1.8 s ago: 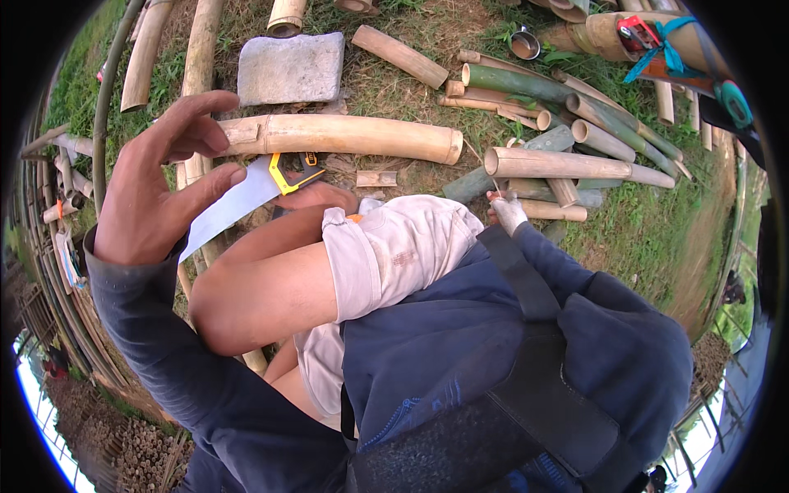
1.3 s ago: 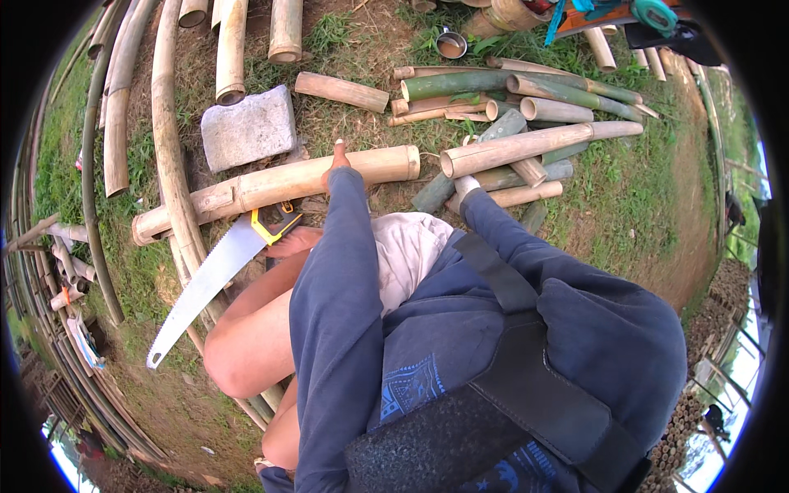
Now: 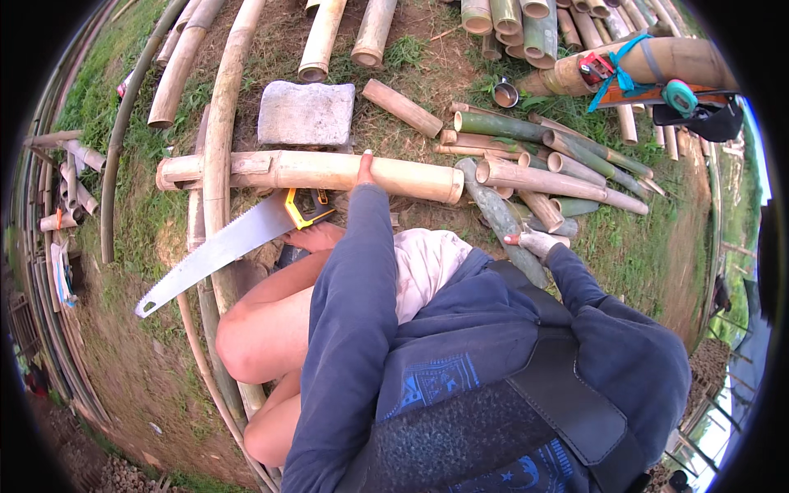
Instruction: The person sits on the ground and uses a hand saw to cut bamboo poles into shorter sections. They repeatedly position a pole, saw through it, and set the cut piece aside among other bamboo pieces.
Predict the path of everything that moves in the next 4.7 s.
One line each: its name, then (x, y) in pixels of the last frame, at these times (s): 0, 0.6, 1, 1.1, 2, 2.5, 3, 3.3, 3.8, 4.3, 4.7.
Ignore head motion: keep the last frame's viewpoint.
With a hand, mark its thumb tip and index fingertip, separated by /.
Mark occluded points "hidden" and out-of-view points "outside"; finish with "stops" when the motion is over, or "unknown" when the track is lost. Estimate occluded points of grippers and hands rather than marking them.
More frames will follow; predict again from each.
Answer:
gray stone block: (306, 113) (306, 113) (306, 113) (306, 113) (306, 113) (306, 113) (306, 113) (306, 113) (303, 116) (305, 118) (325, 132)
short gray-green bamboo piece: (499, 219) (452, 216) (417, 164) (411, 161) (400, 166) (407, 182) (460, 230) hidden hidden hidden hidden
left hand: (368, 151)/(363, 172) (364, 148)/(358, 179) (367, 152)/(364, 178) (368, 151)/(362, 182) (374, 151)/(357, 194) stops
right hand: (505, 234)/(508, 237) (457, 242)/(477, 221) (435, 225)/(462, 205) (435, 234)/(462, 213) (429, 225)/(458, 200) (450, 218)/(474, 193) (515, 257)/(527, 236) (490, 169)/(489, 156) (323, 97)/(343, 83) (288, 121)/(284, 100) (285, 119)/(290, 98)

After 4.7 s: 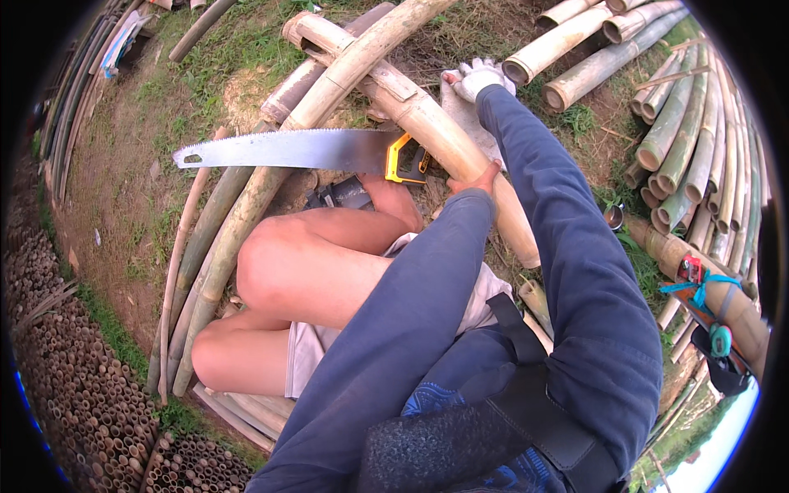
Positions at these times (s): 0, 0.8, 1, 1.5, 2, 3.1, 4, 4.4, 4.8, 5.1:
thick notched bamboo log: (425, 121) (428, 128) (428, 127) (424, 125) (436, 129) (432, 130) (428, 130) (424, 122) (380, 144) (380, 144)
gray stone block: (469, 117) (473, 126) (473, 126) (467, 124) (489, 145) (487, 147) (512, 188) (492, 205) (515, 185) (515, 185)
short brown bamboo piece: (535, 155) (526, 160) (531, 165) (596, 144) stops
left hand: (500, 167)/(450, 183) (496, 173)/(443, 188) (495, 169)/(443, 184) (497, 170)/(446, 185) (500, 166)/(448, 183) (495, 169)/(447, 183) (493, 167)/(446, 188) (491, 163)/(440, 178) (431, 23)/(347, 15) (143, 189)/(133, 186)
right hand: (446, 75)/(461, 62) (527, 183)/(544, 163) (533, 178)/(551, 166) (481, 112)/(485, 96) (476, 114)/(489, 103) (539, 123)/(556, 116) (503, 146)/(509, 133) (483, 150)/(487, 139) (431, 173)/(429, 155) (416, 176)/(428, 160)

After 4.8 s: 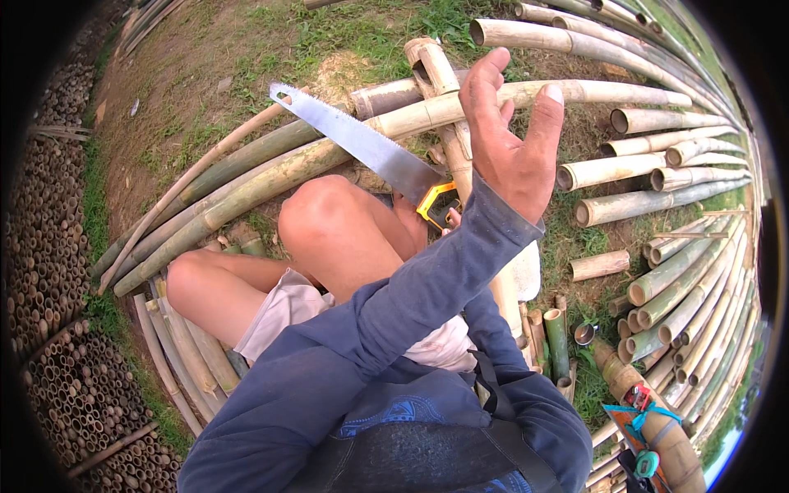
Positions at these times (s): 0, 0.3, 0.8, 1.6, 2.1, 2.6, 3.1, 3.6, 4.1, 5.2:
hand saw with yellow and black handle: (374, 149) (372, 148) (377, 151) (456, 150) (445, 146) (444, 137) (449, 160) (454, 143) (448, 140) (437, 124)
left hand: (543, 115)/(491, 74) (248, 83)/(237, 76) (345, 140)/(329, 123) (409, 103)/(394, 76) (402, 138)/(391, 101) (402, 135)/(391, 103) (405, 134)/(394, 104) (405, 139)/(395, 107) (411, 131)/(409, 94) (404, 134)/(393, 105)
right hand: (453, 226)/(459, 211) (439, 223)/(454, 216) (438, 223)/(452, 214) (465, 248)/(475, 224) (463, 231)/(472, 215) (465, 224)/(477, 202) (483, 258)/(499, 229) (481, 227)/(509, 190) (462, 220)/(484, 193) (455, 197)/(465, 172)

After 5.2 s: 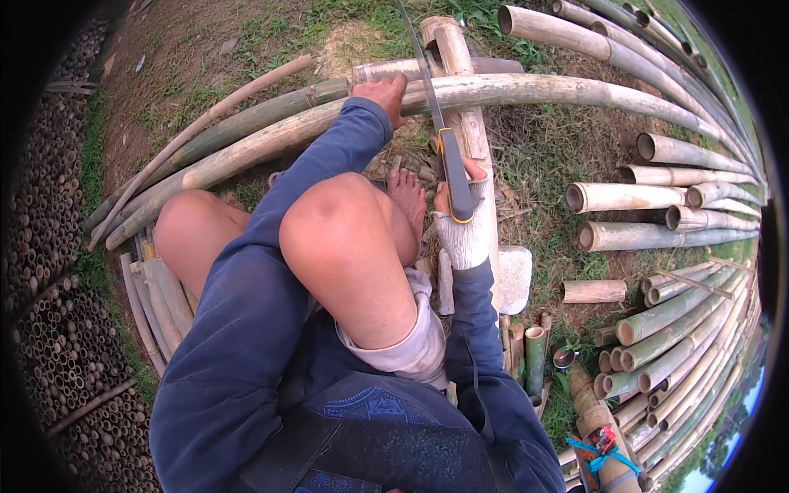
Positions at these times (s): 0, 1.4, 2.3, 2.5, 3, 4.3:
hand saw with yellow and black handle: (438, 117) (452, 196) (435, 129) (440, 139) (449, 177) (427, 77)
right hand: (447, 201)/(462, 175) (465, 289)/(481, 267) (443, 212)/(459, 187) (448, 220)/(465, 196) (457, 272)/(477, 243) (433, 161)/(448, 129)

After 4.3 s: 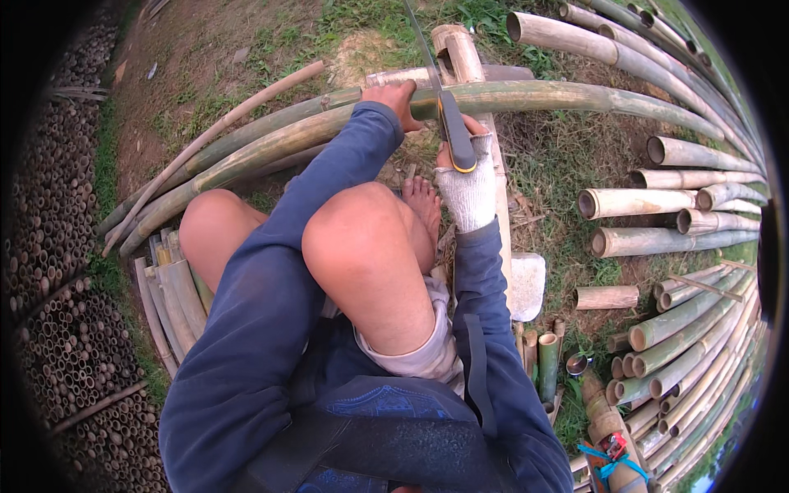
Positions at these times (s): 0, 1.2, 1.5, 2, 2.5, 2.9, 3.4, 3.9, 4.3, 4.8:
hand saw with yellow and black handle: (439, 86) (448, 140) (454, 162) (454, 165) (462, 207) (454, 174) (444, 127) (443, 117) (448, 132) (454, 177)
right hand: (447, 169)/(461, 138) (452, 205)/(469, 177) (458, 254)/(478, 223) (458, 239)/(475, 210) (463, 309)/(486, 277) (459, 271)/(479, 239) (452, 220)/(466, 192) (450, 207)/(467, 179) (453, 215)/(473, 183) (459, 261)/(479, 232)

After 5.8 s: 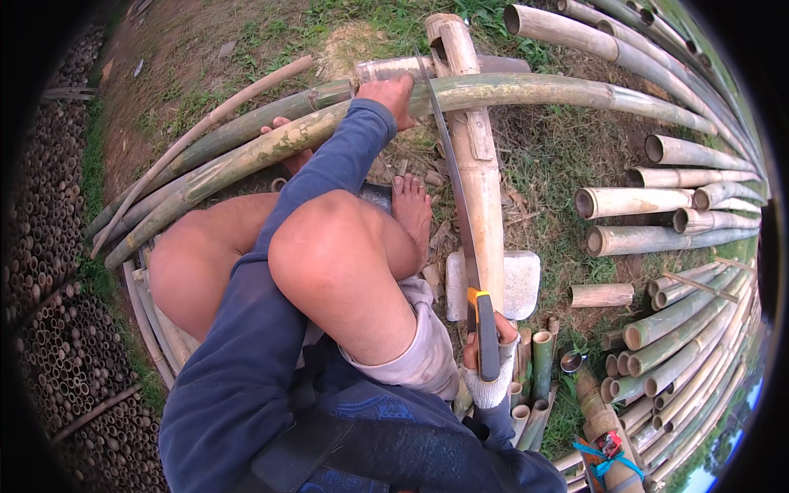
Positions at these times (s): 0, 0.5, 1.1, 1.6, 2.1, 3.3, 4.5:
hand saw with yellow and black handle: (462, 222) (461, 217) (452, 217) (434, 189) (425, 203) (565, 373) (565, 373)
long yellow-green bamboo pole: (419, 99) (422, 98) (416, 98) (416, 101) (215, 188) stops
green-tan bamboo section: hidden hidden hidden (576, 104) (597, 107) (743, 293) hidden
left hand: (408, 119)/(402, 87) (408, 120)/(402, 89) (406, 117)/(399, 83) (423, 125)/(419, 73) (444, 124)/(444, 78) (292, 364)/(189, 271) (214, 104)/(205, 94)
right hand: (472, 315)/(490, 289) (470, 311)/(486, 288) (458, 301)/(474, 275) (430, 287)/(446, 261) (422, 295)/(432, 268) (718, 311)/(702, 199) (667, 297)/(686, 293)

